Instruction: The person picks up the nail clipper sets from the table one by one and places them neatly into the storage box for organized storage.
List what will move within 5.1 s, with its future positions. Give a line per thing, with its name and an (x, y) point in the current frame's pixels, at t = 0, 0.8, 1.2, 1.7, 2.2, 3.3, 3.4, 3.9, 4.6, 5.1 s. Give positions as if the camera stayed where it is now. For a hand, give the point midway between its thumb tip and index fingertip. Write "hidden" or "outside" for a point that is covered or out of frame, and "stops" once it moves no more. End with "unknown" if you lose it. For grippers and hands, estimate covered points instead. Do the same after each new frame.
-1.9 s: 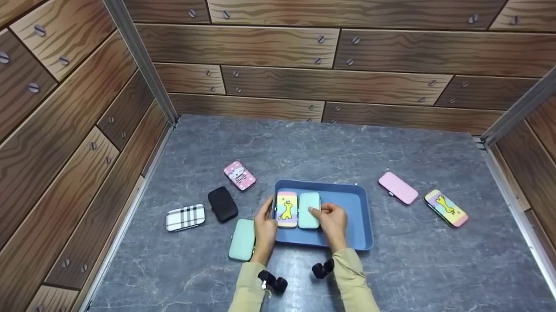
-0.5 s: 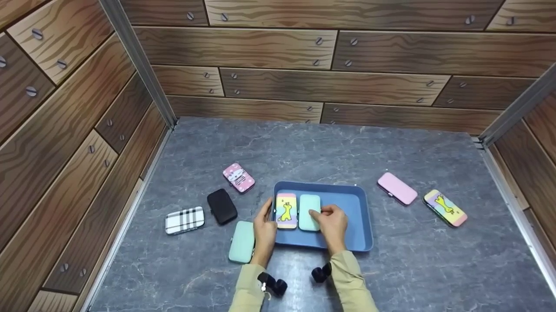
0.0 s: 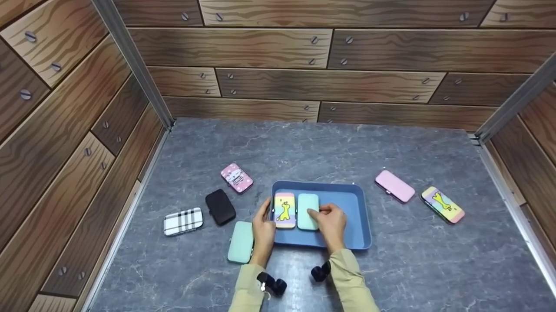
right hand: (320, 213) (323, 213) (326, 213) (337, 214) (348, 211) (384, 199) (386, 199) (395, 196) (406, 192) (406, 189)

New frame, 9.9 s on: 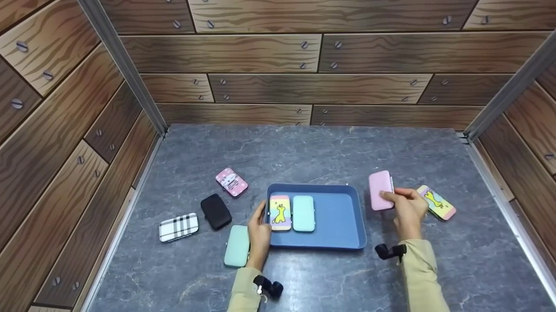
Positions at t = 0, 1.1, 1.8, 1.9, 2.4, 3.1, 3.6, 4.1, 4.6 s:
plain pink nail clipper case: (381, 191) (351, 200) (335, 207) (333, 208) (327, 212) stops
right hand: (392, 194) (363, 205) (347, 212) (345, 212) (338, 215) stops

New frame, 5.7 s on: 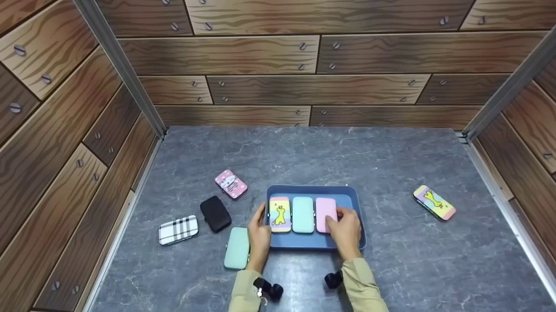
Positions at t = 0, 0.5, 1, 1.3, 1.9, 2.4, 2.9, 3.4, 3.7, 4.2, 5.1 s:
right hand: (338, 216) (342, 212) (360, 205) (369, 204) (391, 206) (408, 206) (421, 207) (430, 205) (432, 203) (433, 203) (437, 203)

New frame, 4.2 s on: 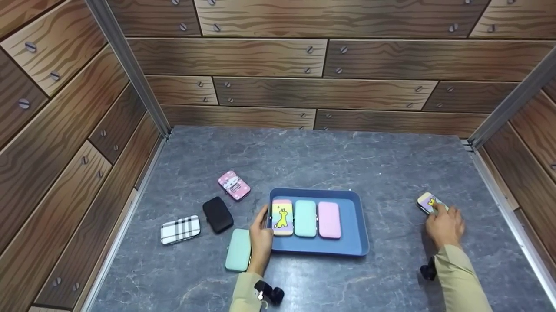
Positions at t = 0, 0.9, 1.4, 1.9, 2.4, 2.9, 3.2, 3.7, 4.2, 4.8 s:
yellow giraffe nail clipper case: (438, 210) (436, 209) (437, 209) (435, 209) (434, 211) (433, 211) (432, 213) (429, 211) (424, 209) (416, 208)
right hand: (437, 211) (441, 211) (446, 211) (444, 211) (447, 212) (442, 214) (441, 215) (438, 214) (431, 211) (423, 211)

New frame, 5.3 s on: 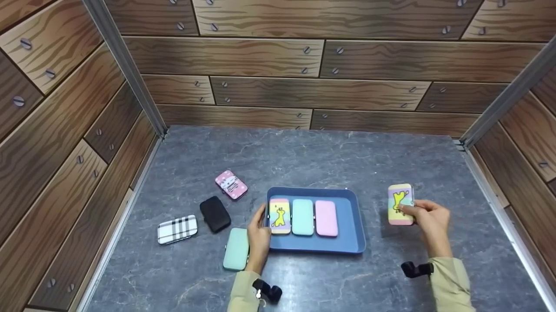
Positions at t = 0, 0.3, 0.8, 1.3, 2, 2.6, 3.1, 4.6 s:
yellow giraffe nail clipper case: (400, 205) (395, 206) (385, 207) (372, 210) (355, 215) (348, 219) stops
right hand: (408, 207) (403, 208) (393, 209) (381, 212) (364, 218) (356, 221) (356, 214) (362, 210)

